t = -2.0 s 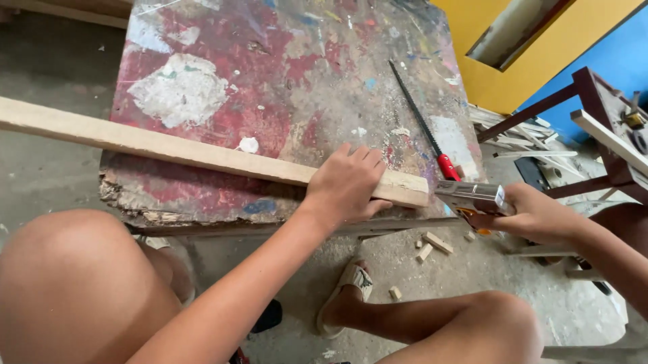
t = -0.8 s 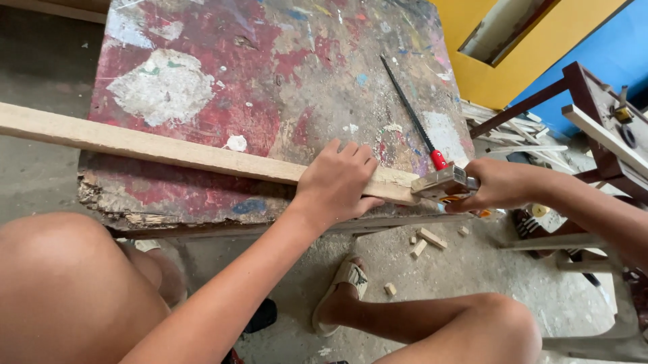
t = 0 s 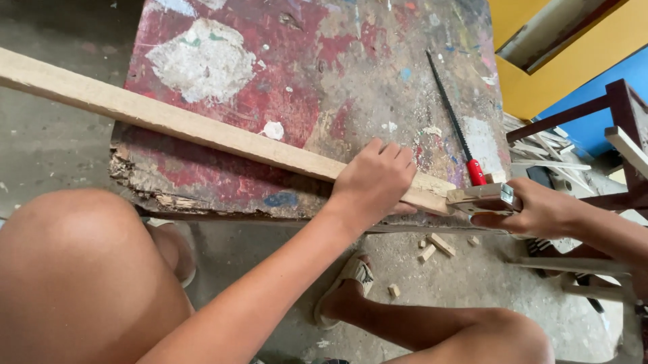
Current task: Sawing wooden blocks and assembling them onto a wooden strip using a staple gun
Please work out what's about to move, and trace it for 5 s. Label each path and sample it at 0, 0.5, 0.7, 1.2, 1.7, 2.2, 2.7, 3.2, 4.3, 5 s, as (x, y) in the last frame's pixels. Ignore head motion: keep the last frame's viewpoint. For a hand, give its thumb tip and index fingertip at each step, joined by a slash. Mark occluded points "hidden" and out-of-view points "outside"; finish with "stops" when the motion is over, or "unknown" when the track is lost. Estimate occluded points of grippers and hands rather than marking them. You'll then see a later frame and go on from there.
long wooden strip with short block: (223, 138) (223, 135) (210, 129) (217, 131) (212, 132) (229, 157) (256, 157) (306, 100) (321, 136) (241, 181)
metal staple gun with orange trim: (482, 199) (484, 200) (482, 199) (483, 197) (549, 235) (524, 276) (515, 270) (477, 254) (467, 262) (518, 247)
left hand: (412, 209)/(392, 174) (411, 217)/(398, 173) (395, 170)/(398, 170) (411, 219)/(398, 175) (352, 220)/(368, 143) (341, 167)/(337, 163) (358, 157)/(383, 141) (380, 124)/(394, 98) (472, 189)/(415, 128) (396, 223)/(389, 175)
right hand: (475, 221)/(472, 218) (478, 220)/(470, 211) (473, 217)/(457, 202) (485, 220)/(490, 217) (559, 247)/(562, 252) (534, 294)/(512, 289) (531, 289)/(496, 271) (486, 268)/(455, 256) (462, 276)/(451, 253) (502, 274)/(492, 259)

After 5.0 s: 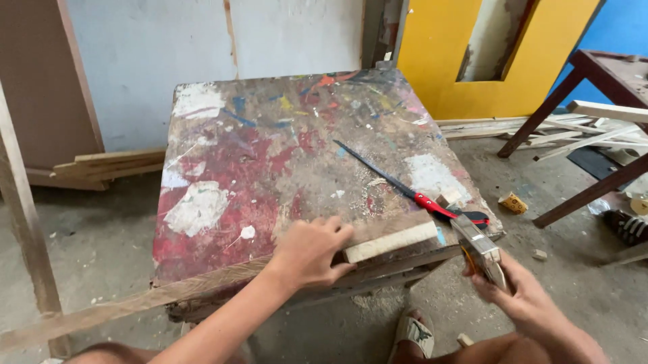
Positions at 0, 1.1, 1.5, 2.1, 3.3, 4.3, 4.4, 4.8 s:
long wooden strip with short block: (228, 277) (233, 255) (231, 255) (228, 256) (226, 256) (226, 258) (225, 255) (219, 257)
metal staple gun with orange trim: (480, 251) (378, 237) (377, 237) (378, 236) (401, 220) (387, 238) (386, 237) (395, 236)
right hand: (475, 281)/(468, 270) (387, 252)/(398, 247) (388, 257)/(403, 242) (381, 258)/(405, 246) (411, 249)/(422, 235) (389, 265)/(415, 245) (389, 265)/(416, 246) (401, 261)/(407, 249)

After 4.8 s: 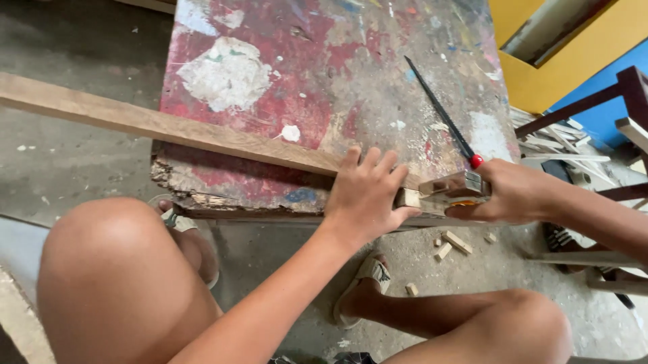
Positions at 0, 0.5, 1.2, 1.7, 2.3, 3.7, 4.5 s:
long wooden strip with short block: (238, 145) (240, 146) (260, 149) (254, 148) (252, 147) (277, 137) (274, 136)
metal staple gun with orange trim: (456, 189) (456, 189) (492, 191) (472, 189) (471, 195) (520, 225) (497, 201)
right hand: (455, 216)/(461, 206) (450, 213)/(444, 196) (490, 223)/(532, 208) (460, 226)/(497, 215) (468, 220)/(479, 214) (529, 241)/(506, 233) (496, 227)/(524, 226)

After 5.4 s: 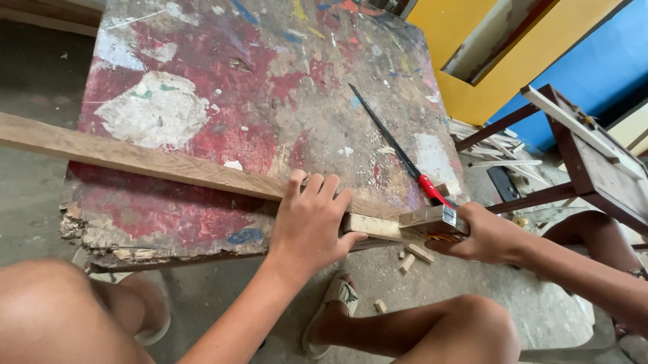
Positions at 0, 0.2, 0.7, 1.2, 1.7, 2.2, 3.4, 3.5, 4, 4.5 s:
long wooden strip with short block: (213, 175) (214, 176) (216, 175) (227, 180) (220, 177) (220, 177) (212, 173) (213, 175) (214, 174) (218, 153)
metal staple gun with orange trim: (433, 222) (433, 223) (452, 228) (452, 228) (448, 224) (446, 222) (446, 221) (444, 223) (468, 218) (479, 263)
left hand: (358, 242)/(341, 203) (358, 241)/(343, 201) (363, 240)/(339, 203) (358, 240)/(342, 201) (358, 241)/(339, 203) (358, 240)/(339, 203) (364, 237)/(341, 200) (364, 237)/(340, 201) (365, 236)/(338, 200) (338, 222)/(327, 184)
right hand: (419, 248)/(451, 243) (425, 248)/(462, 241) (457, 260)/(491, 244) (459, 261)/(484, 248) (460, 248)/(477, 241) (447, 250)/(475, 244) (440, 243)/(438, 239) (440, 243)/(443, 241) (469, 231)/(459, 218) (481, 277)/(477, 276)

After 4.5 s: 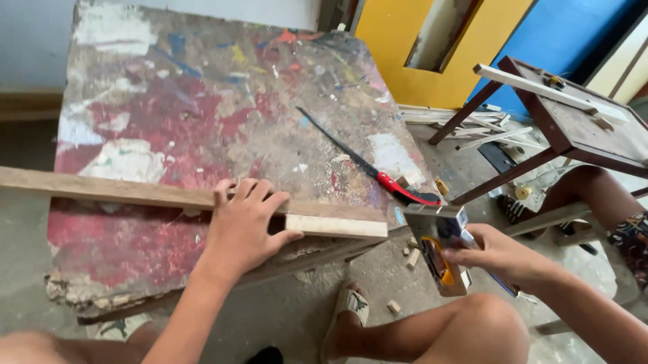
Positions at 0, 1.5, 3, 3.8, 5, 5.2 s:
long wooden strip with short block: (177, 197) (169, 213) (159, 220) (145, 221) (186, 220) (185, 220)
metal staple gun with orange trim: (441, 243) (432, 308) (411, 209) (392, 192) (386, 200) (385, 200)
right hand: (444, 256)/(444, 256) (428, 315)/(416, 316) (405, 220)/(416, 218) (400, 210)/(403, 200) (389, 219)/(404, 210) (389, 221)/(404, 211)

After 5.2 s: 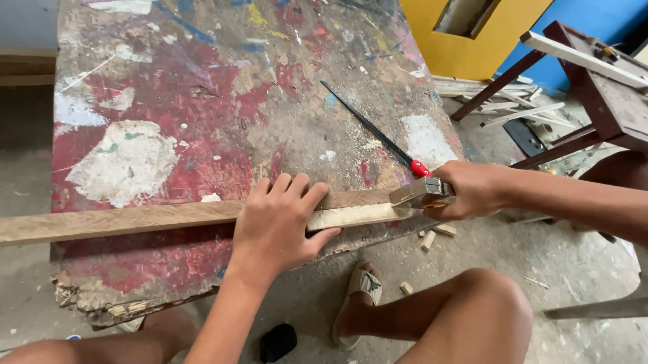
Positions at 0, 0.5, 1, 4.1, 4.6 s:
long wooden strip with short block: (202, 213) (206, 215) (183, 218) hidden hidden
left hand: (333, 234)/(322, 195) (341, 235)/(321, 189) (342, 227)/(330, 167) unknown

